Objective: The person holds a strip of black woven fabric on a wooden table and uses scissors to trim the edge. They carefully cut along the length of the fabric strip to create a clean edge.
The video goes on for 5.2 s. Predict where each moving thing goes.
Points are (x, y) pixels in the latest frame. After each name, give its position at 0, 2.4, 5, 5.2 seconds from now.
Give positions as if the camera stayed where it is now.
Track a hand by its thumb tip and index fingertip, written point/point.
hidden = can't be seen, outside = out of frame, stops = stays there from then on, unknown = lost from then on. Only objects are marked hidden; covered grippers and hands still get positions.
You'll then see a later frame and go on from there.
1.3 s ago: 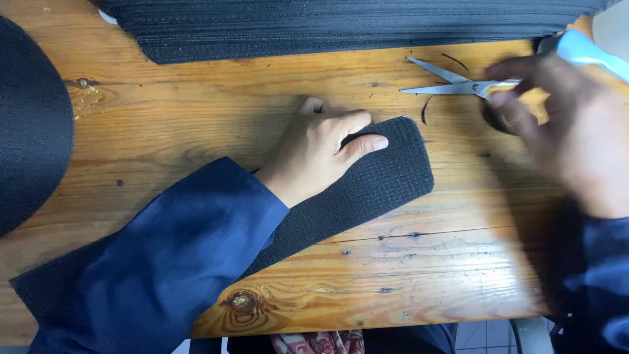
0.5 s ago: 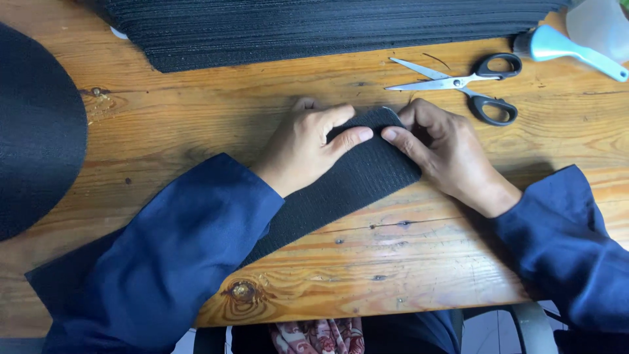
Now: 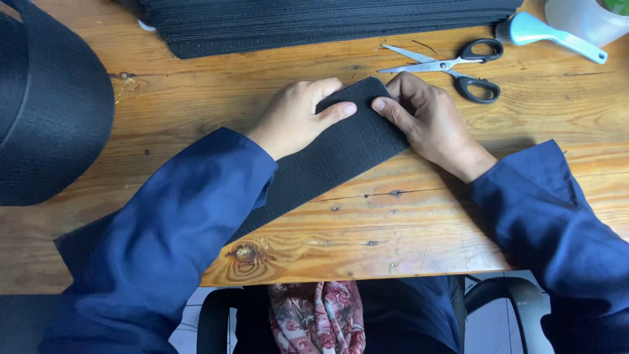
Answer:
black woven fabric strip: (277, 193) (376, 113) (326, 64) (314, 70)
left hand: (355, 105)/(343, 89) (200, 160)/(211, 124) (137, 8)/outside (153, 58)/(157, 12)
right hand: (375, 101)/(386, 110) (562, 24)/(560, 12) (427, 115)/(452, 108) (460, 97)/(497, 98)

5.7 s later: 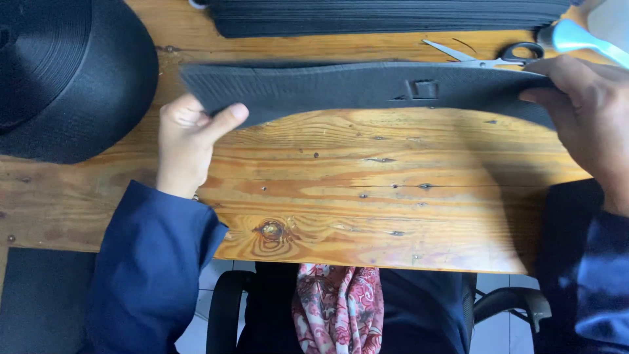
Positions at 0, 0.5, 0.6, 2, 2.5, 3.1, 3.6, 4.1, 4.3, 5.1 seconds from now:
black woven fabric strip: (378, 87) (376, 101) (376, 101) (382, 104) (385, 107) (378, 110) (380, 105) (377, 101) stops
left hand: (244, 112)/(235, 94) (247, 121)/(234, 130) (247, 122)/(241, 125) (231, 116)/(220, 132) (229, 115)/(225, 116) (219, 103)/(217, 99) (218, 97)/(202, 122) (214, 100)/(206, 124) (217, 98)/(199, 126) (215, 98)/(208, 123)
right hand: (520, 89)/(526, 71) (506, 91)/(510, 80) (507, 91)/(510, 81) (518, 92)/(518, 84) (522, 97)/(519, 88) (507, 95)/(514, 88) (507, 91)/(512, 83) (509, 88)/(514, 79) (508, 87)/(515, 82) (509, 89)/(520, 81)

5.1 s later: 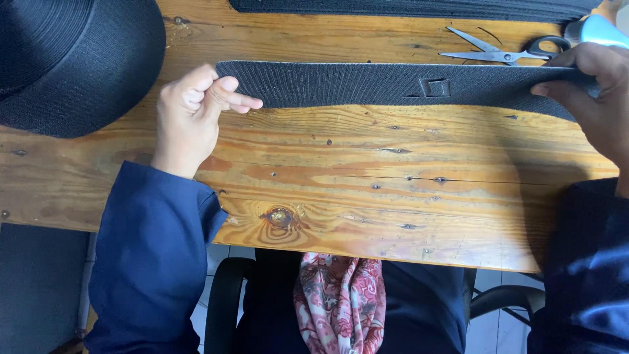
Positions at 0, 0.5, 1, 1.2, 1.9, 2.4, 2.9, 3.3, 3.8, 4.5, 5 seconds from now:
black woven fabric strip: (401, 86) (400, 84) (399, 86) (400, 86) (398, 87) (366, 93) (352, 92) (350, 96) (351, 112) (318, 169) (324, 199)
left hand: (230, 76)/(221, 103) (235, 77)/(217, 107) (236, 77)/(221, 106) (234, 77)/(218, 106) (227, 74)/(213, 106) (160, 73)/(166, 103) (135, 87)/(142, 115) (135, 85)/(142, 115) (136, 120)/(123, 165) (115, 193)/(106, 188) (445, 127)/(435, 93)
right hand: (534, 85)/(547, 78) (535, 84)/(547, 76) (534, 84)/(549, 77) (533, 85)/(551, 76) (528, 87)/(545, 79) (531, 101)/(555, 82) (565, 92)/(578, 86) (551, 93)/(573, 88) (544, 89)/(564, 93) (475, 103)/(489, 108) (450, 112)/(484, 115)

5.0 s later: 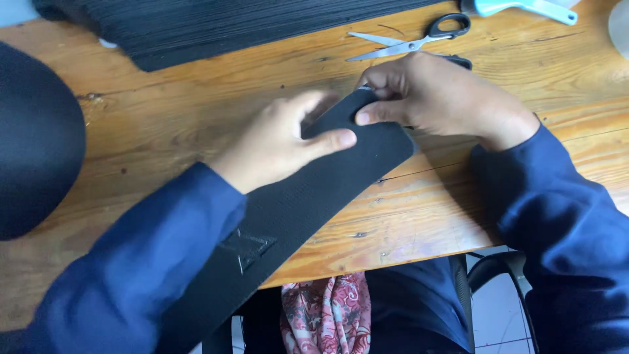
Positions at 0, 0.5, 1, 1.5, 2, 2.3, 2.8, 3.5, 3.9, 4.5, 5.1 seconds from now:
black woven fabric strip: (258, 236) (243, 222) (232, 200) (234, 199) (232, 198) (229, 194) (228, 191) (224, 190) (219, 185) stops
black-handled scissors: (413, 45) (413, 45) (413, 45) (413, 45) (413, 45) (412, 46) (402, 50) (379, 46) (359, 83) (353, 88) (355, 92)
left hand: (348, 138)/(339, 103) (324, 124)/(278, 130) (302, 114)/(258, 126) (299, 113)/(273, 123) (290, 106)/(273, 115) (284, 101)/(257, 113) (277, 96)/(267, 99) (271, 90)/(266, 90) (257, 81)/(258, 75) stops
right hand: (358, 117)/(389, 113) (341, 104)/(342, 100) (341, 114)/(346, 129) (339, 109)/(349, 123) (411, 49)/(411, 40) (439, 60)/(433, 31) (446, 62)/(436, 30) (387, 84)/(381, 84) (357, 120)/(358, 111) (353, 121)/(360, 119) (353, 130)/(363, 120)

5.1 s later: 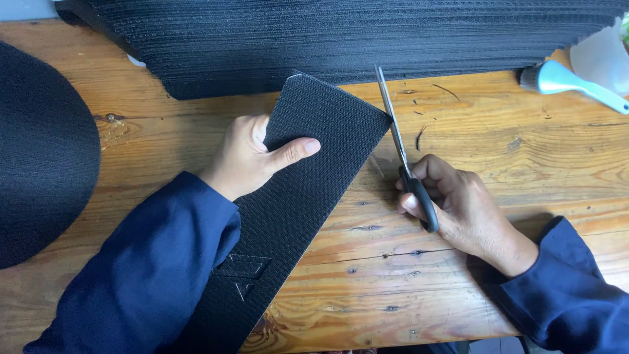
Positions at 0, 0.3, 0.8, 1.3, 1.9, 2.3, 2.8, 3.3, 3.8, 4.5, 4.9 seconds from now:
left hand: (314, 145)/(313, 129) (313, 145)/(311, 132) (313, 145)/(311, 132) (313, 146)/(309, 134) (312, 146)/(307, 136) (312, 146)/(306, 138) (313, 146)/(306, 140) (314, 146)/(308, 138) (313, 146)/(304, 143) (312, 147)/(306, 140) (313, 146)/(309, 135)

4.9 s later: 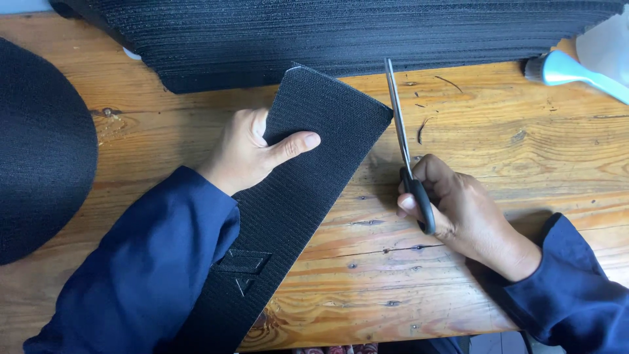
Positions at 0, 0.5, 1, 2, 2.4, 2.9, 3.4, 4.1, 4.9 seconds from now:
left hand: (313, 139)/(309, 129) (313, 140)/(310, 128) (313, 139)/(312, 126) (314, 140)/(309, 131) (313, 140)/(307, 133) (313, 140)/(311, 127) (313, 139)/(312, 127) (313, 140)/(299, 141) (314, 140)/(297, 142)

